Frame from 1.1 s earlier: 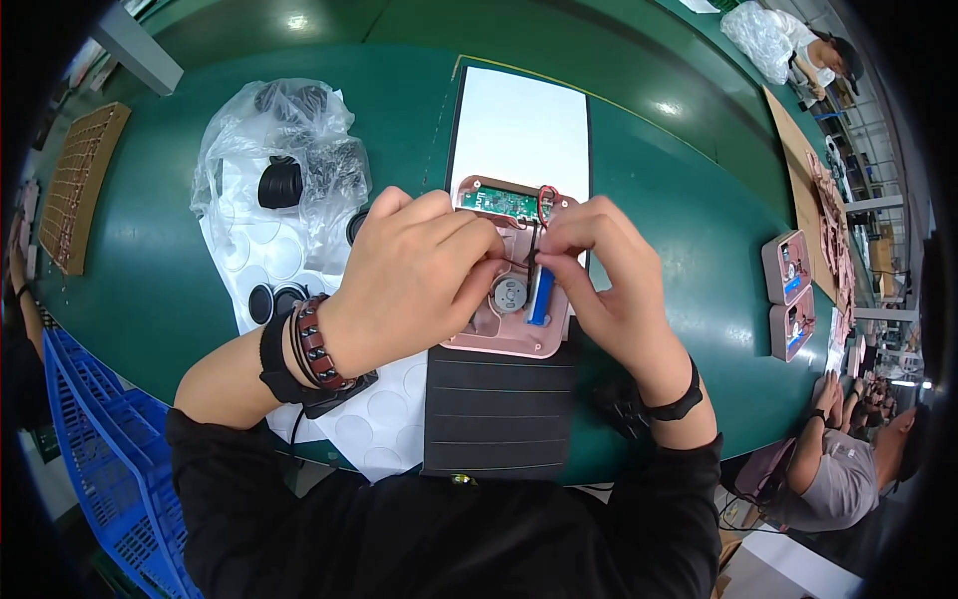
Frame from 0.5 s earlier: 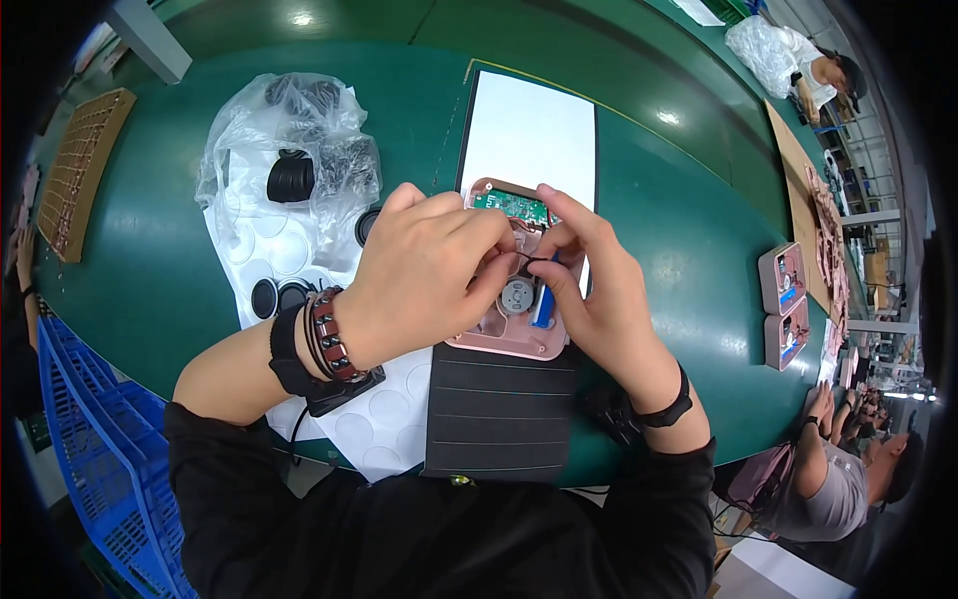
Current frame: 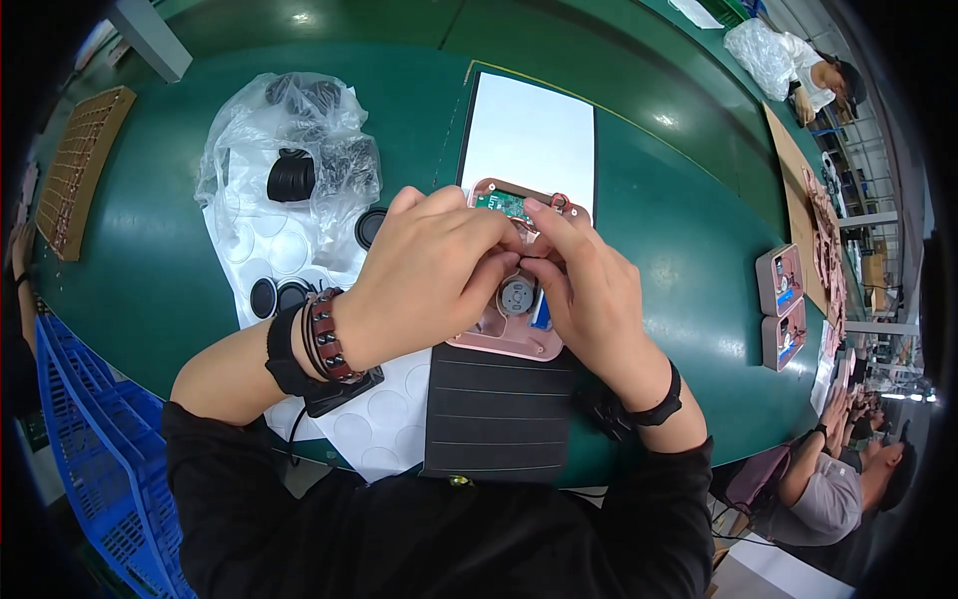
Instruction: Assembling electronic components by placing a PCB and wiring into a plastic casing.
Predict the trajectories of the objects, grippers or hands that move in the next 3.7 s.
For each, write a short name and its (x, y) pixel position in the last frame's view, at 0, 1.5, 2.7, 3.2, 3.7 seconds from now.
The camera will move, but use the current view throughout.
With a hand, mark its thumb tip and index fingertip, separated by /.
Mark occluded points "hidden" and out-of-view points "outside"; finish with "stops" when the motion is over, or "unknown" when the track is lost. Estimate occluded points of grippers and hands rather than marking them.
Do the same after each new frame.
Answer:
thin red and black wire: (518, 255) (526, 256) (534, 269) (530, 259) (523, 262)
small black tape strip: hidden (533, 257) (542, 276) (536, 275) (524, 276)
left hand: (501, 260)/(500, 254) (506, 263)/(503, 255) (514, 275)/(512, 275) (510, 268)/(522, 254) (501, 264)/(507, 262)
right hand: (536, 258)/(525, 202) (539, 276)/(533, 271) (549, 283)/(550, 276) (544, 271)/(547, 267) (531, 288)/(540, 283)

